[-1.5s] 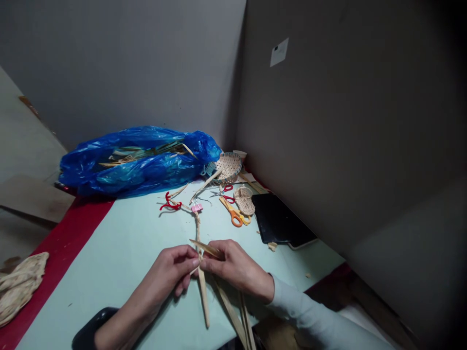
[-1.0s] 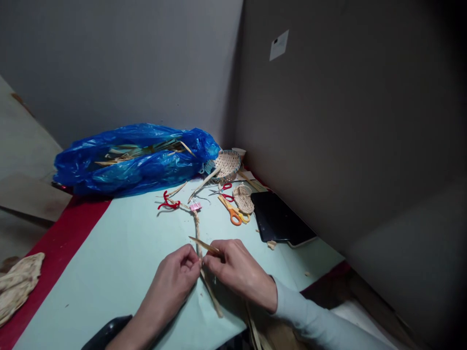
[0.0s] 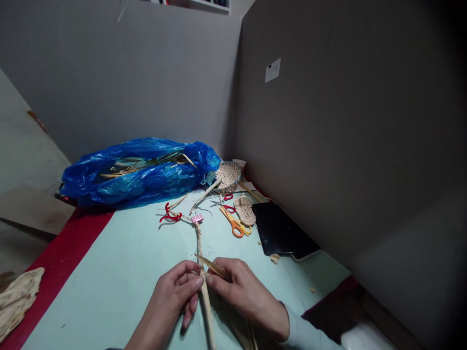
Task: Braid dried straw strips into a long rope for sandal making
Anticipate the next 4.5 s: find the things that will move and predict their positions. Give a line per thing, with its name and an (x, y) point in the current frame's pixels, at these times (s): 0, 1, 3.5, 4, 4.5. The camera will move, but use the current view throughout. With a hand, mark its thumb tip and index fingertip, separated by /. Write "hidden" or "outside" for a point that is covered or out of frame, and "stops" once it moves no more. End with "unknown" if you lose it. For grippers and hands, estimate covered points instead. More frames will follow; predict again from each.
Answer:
braided straw rope with red tie: (198, 241) (200, 240) (180, 229) (173, 220) (172, 206)
pink binder clip: (197, 219) (197, 219) (191, 213) stops
dried straw strip: (237, 329) (229, 329) (216, 228) (211, 232) (211, 231)
dried straw strip: (251, 333) (241, 335) (217, 232) (212, 235) (211, 234)
left hand: (205, 271)/(203, 273) (207, 268)/(206, 274) (174, 261)/(168, 266) (157, 244)/(155, 245) (174, 205)/(172, 209)
right hand: (208, 275)/(221, 286) (205, 276)/(211, 287) (190, 209)/(197, 209) (193, 208)/(195, 209) unknown

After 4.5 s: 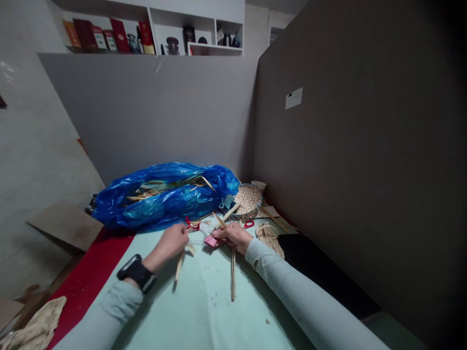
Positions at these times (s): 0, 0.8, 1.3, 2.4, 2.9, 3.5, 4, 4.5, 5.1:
braided straw rope with red tie: (191, 233) (203, 232) (210, 242) (214, 253) (205, 260) (205, 239) (208, 230) (208, 232) (209, 235)
pink binder clip: (213, 240) (215, 237) (214, 237) (216, 266) (208, 276) (208, 240) (207, 243) (208, 244) (211, 244)
dried straw strip: (233, 267) (231, 265) (229, 266) (254, 292) (246, 304) (234, 254) (236, 259) (234, 257) (244, 274)
dried straw strip: (233, 271) (232, 269) (230, 269) (257, 295) (249, 306) (236, 257) (238, 261) (236, 260) (246, 277)
left hand: (193, 232)/(191, 237) (205, 250)/(202, 245) (209, 259)/(207, 254) (226, 290)/(216, 295) (220, 300)/(206, 309) (208, 259)/(202, 260) (206, 260)/(202, 262) (210, 260)/(206, 237) (212, 259)/(211, 239)

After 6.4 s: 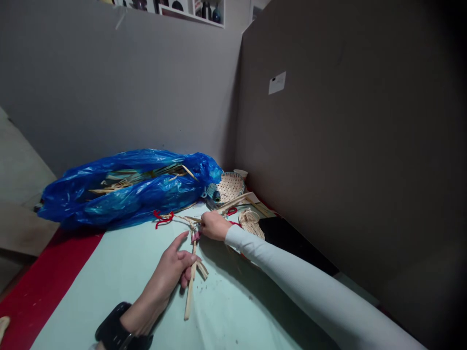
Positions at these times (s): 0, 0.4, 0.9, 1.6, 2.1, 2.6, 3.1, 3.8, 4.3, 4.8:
dried straw strip: (232, 203) (244, 297) (247, 295) (247, 292) (251, 278) (260, 303) (241, 302) (240, 313) (238, 319) (216, 312)
dried straw strip: (235, 204) (248, 299) (249, 297) (250, 295) (254, 282) (268, 313) (282, 301) (300, 284) stops
left hand: (201, 252)/(192, 235) (202, 255)/(200, 256) (210, 254)/(202, 257) (207, 253)/(201, 260) (206, 250)/(200, 260) (206, 251)/(202, 257) (207, 253)/(203, 258) (208, 255)/(203, 252) (203, 255)/(203, 260) (204, 254)/(201, 259)
right hand: (204, 227)/(204, 227) (202, 262)/(207, 265) (204, 256)/(210, 260) (211, 256)/(214, 264) (213, 228)/(215, 247) (208, 255)/(211, 256) (207, 254)/(208, 260) (207, 253)/(207, 254) (207, 255)/(210, 260) (207, 271)/(200, 268)

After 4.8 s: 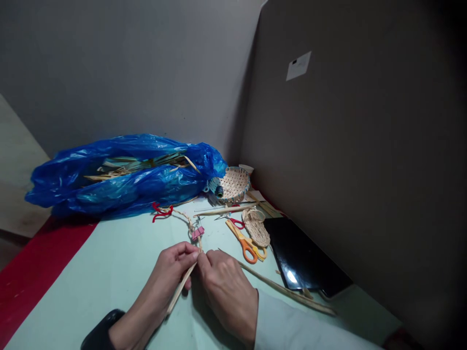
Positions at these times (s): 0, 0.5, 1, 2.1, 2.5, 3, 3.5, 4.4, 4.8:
dried straw strip: (213, 320) (189, 312) (186, 316) (214, 340) (207, 309) (169, 320) (171, 322) (168, 326) (166, 330)
dried straw strip: (281, 288) (281, 288) (281, 288) (281, 288) (281, 288) (281, 288) (281, 288) (241, 265) (226, 256)
left hand: (203, 253)/(199, 258) (202, 250)/(199, 255) (205, 254)/(200, 254) (192, 287)/(206, 267) (201, 253)/(198, 258) (212, 253)/(207, 258) (209, 254)/(201, 262) (207, 254)/(199, 263) (205, 256)/(199, 261)
right hand: (206, 272)/(197, 267) (197, 252)/(198, 252) (199, 253)/(202, 261) (200, 255)/(197, 262) (202, 255)/(202, 260) (204, 252)/(201, 262) (209, 255)/(206, 258) (236, 276)/(235, 276) (239, 265)/(235, 272)

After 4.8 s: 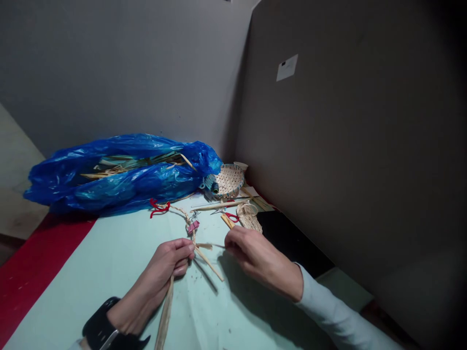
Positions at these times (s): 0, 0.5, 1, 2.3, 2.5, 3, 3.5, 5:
dried straw strip: (166, 311) (165, 313) (165, 317) (163, 322) (163, 321) (164, 316) (169, 325) (164, 318)
dried straw strip: (220, 246) (206, 243) (208, 244) (260, 234) (260, 240) (261, 252) (261, 266) (180, 303)
right hand: (232, 253)/(229, 259) (207, 250)/(209, 245) (204, 249)/(203, 254) (200, 242)/(197, 241) (202, 244)/(200, 248) (202, 249)/(199, 246) (200, 257)/(196, 257) (199, 248)/(199, 260)

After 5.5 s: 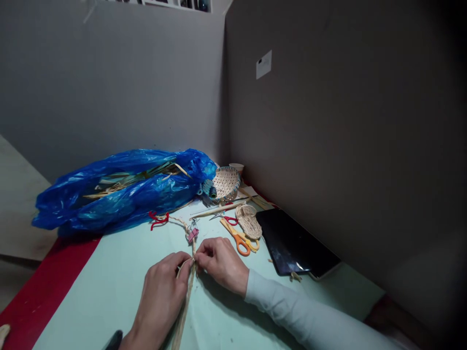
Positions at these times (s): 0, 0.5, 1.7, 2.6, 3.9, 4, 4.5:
dried straw strip: (179, 326) hidden (203, 318) (218, 313) hidden hidden (248, 303)
dried straw strip: (183, 313) hidden (171, 337) (164, 333) (250, 317) (251, 317) (256, 319)
left hand: (193, 260)/(195, 268) (203, 283)/(208, 275) (201, 259)/(199, 271) (195, 259)/(192, 256) (190, 288)/(204, 282) (192, 295)/(205, 274) (206, 256)/(202, 264)
right hand: (200, 257)/(197, 265) (196, 258)/(196, 262) (203, 264)/(209, 266) (191, 261)/(192, 265) (197, 261)/(195, 270) (195, 262)/(194, 268) (198, 258)/(200, 264)

